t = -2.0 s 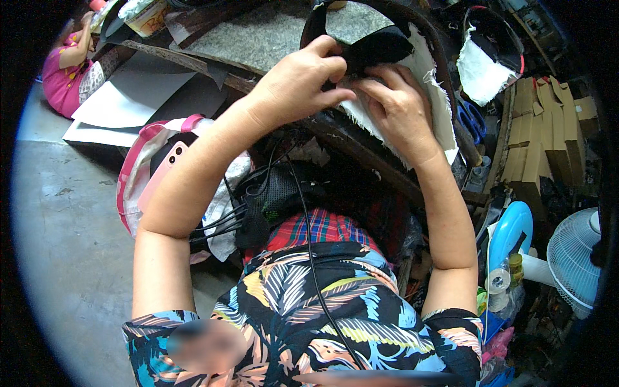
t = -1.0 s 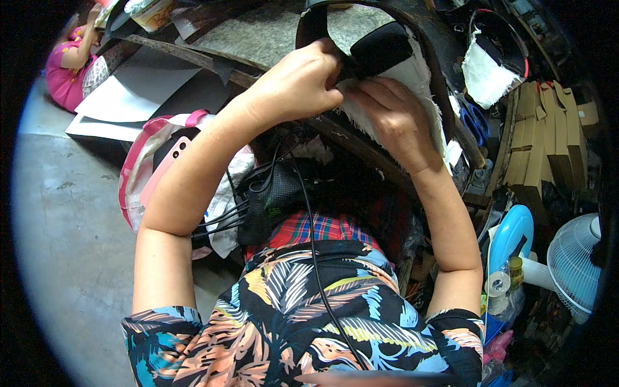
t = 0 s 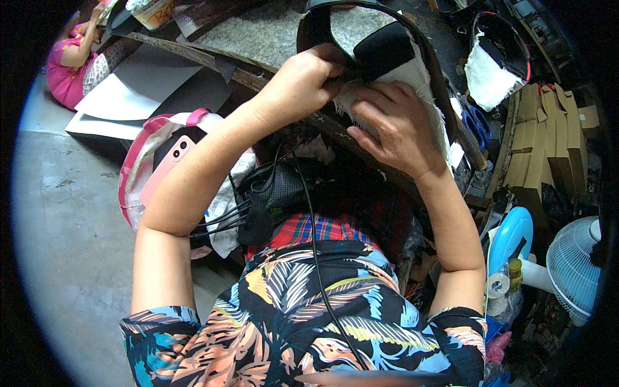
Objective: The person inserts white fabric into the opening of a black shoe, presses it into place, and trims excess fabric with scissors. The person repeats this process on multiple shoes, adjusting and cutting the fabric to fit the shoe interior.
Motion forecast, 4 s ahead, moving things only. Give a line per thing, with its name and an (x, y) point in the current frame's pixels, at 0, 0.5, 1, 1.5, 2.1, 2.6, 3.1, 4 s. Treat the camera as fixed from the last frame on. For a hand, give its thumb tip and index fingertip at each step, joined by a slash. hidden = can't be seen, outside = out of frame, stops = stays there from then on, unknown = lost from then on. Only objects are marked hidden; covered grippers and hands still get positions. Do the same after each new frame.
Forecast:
black shoe upper with white fabric lining: (382, 70) (383, 69) (388, 74) (384, 72) (329, 72) (330, 74) (331, 75) (329, 79)
left hand: (335, 87)/(347, 68) (330, 100)/(351, 86) (342, 114)/(357, 98) (326, 107)/(346, 99) (347, 84)/(342, 42) (351, 68)/(342, 31) (347, 65)/(349, 32) (357, 59)/(362, 49)
right hand: (354, 130)/(359, 107) (367, 112)/(370, 102) (403, 76)/(404, 64) (423, 58)/(430, 36) (376, 62)/(385, 37) (372, 61)/(378, 49) (388, 51)/(382, 35) (383, 58)/(379, 33)

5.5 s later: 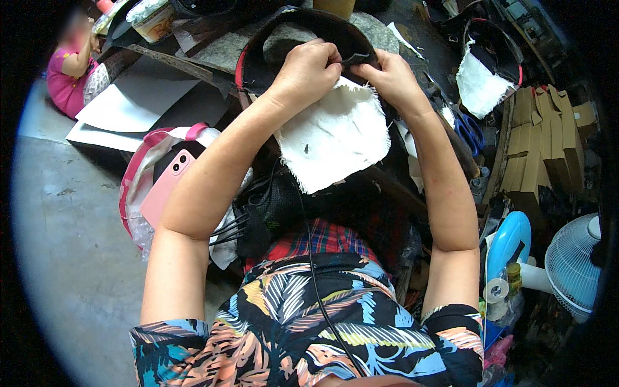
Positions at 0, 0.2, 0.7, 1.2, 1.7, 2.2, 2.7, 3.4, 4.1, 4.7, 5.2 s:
black shoe upper with white fabric lining: (321, 95) (321, 95) (322, 95) (324, 93) (323, 94) (324, 94) (325, 94) (330, 93) (321, 92) (322, 94) (360, 103)
blue-handled scissors: (464, 127) (464, 127) (464, 127) (464, 127) (464, 127) (464, 127) (464, 127) (464, 127) (464, 127) (471, 122) (439, 129)
left hand: (338, 66)/(335, 58) (339, 66)/(337, 60) (340, 72)/(338, 64) (340, 69)/(336, 59) (355, 67)/(349, 53) (348, 56)/(341, 53) (340, 67)/(337, 56) (329, 86)/(323, 76) (324, 89)/(329, 80) (282, 47)/(285, 33) (367, 59)/(393, 69)
right hand: (349, 70)/(355, 66) (349, 73)/(353, 67) (352, 72)/(360, 65) (350, 70)/(355, 63) (360, 67)/(361, 65) (359, 67)/(357, 60) (353, 74)/(360, 58) (347, 73)/(348, 69) (439, 72)/(436, 67) (484, 141)/(479, 129) (445, 159)/(471, 136)

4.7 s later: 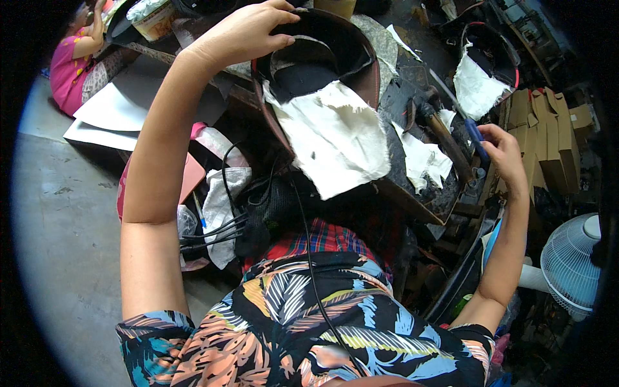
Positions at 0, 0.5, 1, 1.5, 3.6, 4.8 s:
black shoe upper with white fabric lining: (321, 95) (359, 105) (362, 107) (359, 109) (329, 90) (326, 78)
blue-handled scissors: (467, 124) (436, 130) (437, 140) (417, 144) (465, 130) (465, 130)
left hand: (283, 48)/(286, 34) (367, 61)/(392, 72) (378, 71)/(396, 80) (375, 72)/(382, 76) (314, 109)/(303, 101) (335, 113)/(357, 99)
right hand: (480, 143)/(475, 131) (442, 160)/(467, 138) (440, 165)/(467, 147) (419, 167)/(448, 160) (360, 79)/(361, 73) (369, 47)/(366, 43)

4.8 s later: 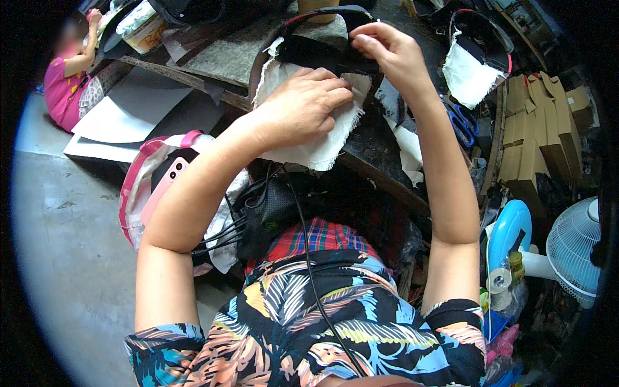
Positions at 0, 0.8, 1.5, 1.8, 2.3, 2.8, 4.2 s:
left hand: (326, 112)/(347, 96) (344, 74)/(344, 57) (349, 67)/(343, 61) (345, 62)/(339, 58) (347, 62)/(341, 58) (347, 65)/(342, 60) (346, 98)/(353, 84)
right hand: (355, 43)/(353, 39) (356, 89)/(372, 79) (365, 83)/(375, 78) (364, 76)/(375, 73) (356, 80)/(372, 71) (370, 79)/(377, 78) (360, 76)/(364, 70)

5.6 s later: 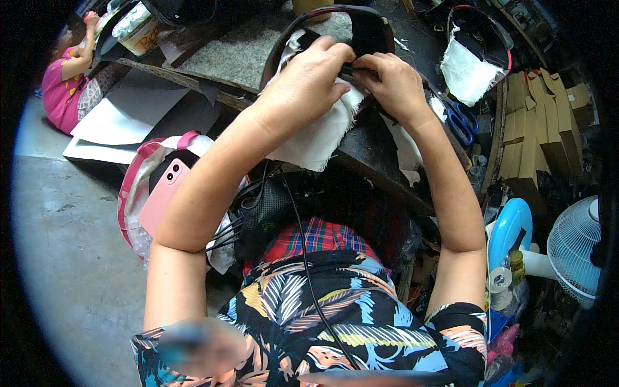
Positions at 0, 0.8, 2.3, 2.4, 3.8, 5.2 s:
black shoe upper with white fabric lining: (324, 82) (333, 95) (330, 106) (330, 106) (330, 109) (330, 83)
left hand: (339, 82)/(347, 53) (328, 76)/(324, 57) (337, 74)/(331, 70) (339, 75)/(333, 71) (334, 105)/(357, 92) (348, 119)/(352, 83)
right hand: (354, 75)/(355, 64) (341, 71)/(344, 69) (344, 78)/(356, 69) (344, 78)/(357, 66) (385, 91)/(374, 85) (370, 70)/(373, 58)

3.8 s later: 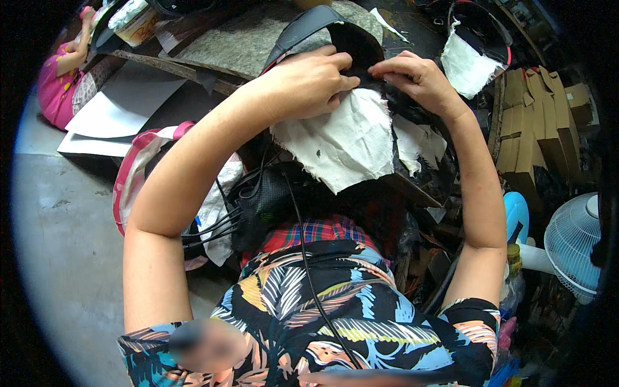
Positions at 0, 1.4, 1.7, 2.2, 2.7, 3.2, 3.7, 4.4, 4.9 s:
black shoe upper with white fabric lining: (331, 97) (331, 70) (321, 74) (323, 72) (328, 65) stops
small glue tub with blue rim: (312, 3) (312, 3) (312, 3) (312, 3) (312, 3) outside outside outside outside
left hand: (333, 94)/(357, 81) (348, 108)/(353, 72) (292, 81)/(302, 46) (313, 168)/(328, 152) (270, 7)/outside outside outside outside (344, 13)/outside
right hand: (385, 81)/(374, 75) (370, 61)/(373, 48) (370, 63)/(366, 50) (373, 59)/(369, 47) (393, 28)/(387, 14) outside (357, 16)/outside outside (383, 26)/(389, 0)

